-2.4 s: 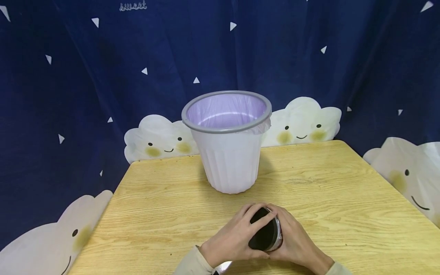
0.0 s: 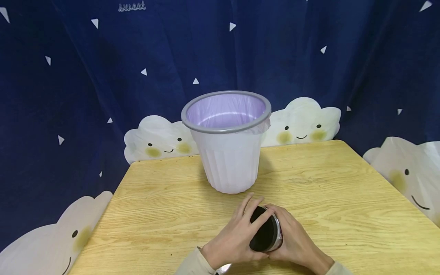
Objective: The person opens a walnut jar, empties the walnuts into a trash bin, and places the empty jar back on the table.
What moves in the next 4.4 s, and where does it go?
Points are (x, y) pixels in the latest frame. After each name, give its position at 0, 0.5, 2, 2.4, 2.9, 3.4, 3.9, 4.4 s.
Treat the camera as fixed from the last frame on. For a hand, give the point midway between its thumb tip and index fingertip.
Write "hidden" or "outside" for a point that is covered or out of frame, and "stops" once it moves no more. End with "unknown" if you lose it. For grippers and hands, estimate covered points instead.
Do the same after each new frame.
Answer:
black round lid: (262, 229) (263, 229) (261, 229) (259, 228) (258, 227) (257, 226) (250, 221) (244, 217)
clear walnut jar: (267, 232) (267, 232) (267, 232) (267, 232) (267, 231) (269, 229) (269, 224) (274, 217)
left hand: (273, 233) (275, 234) (274, 231) (272, 232) (271, 230) (270, 230) (263, 225) (257, 220)
right hand: (266, 228) (265, 228) (266, 227) (265, 228) (268, 229) (267, 226) (268, 223) (274, 216)

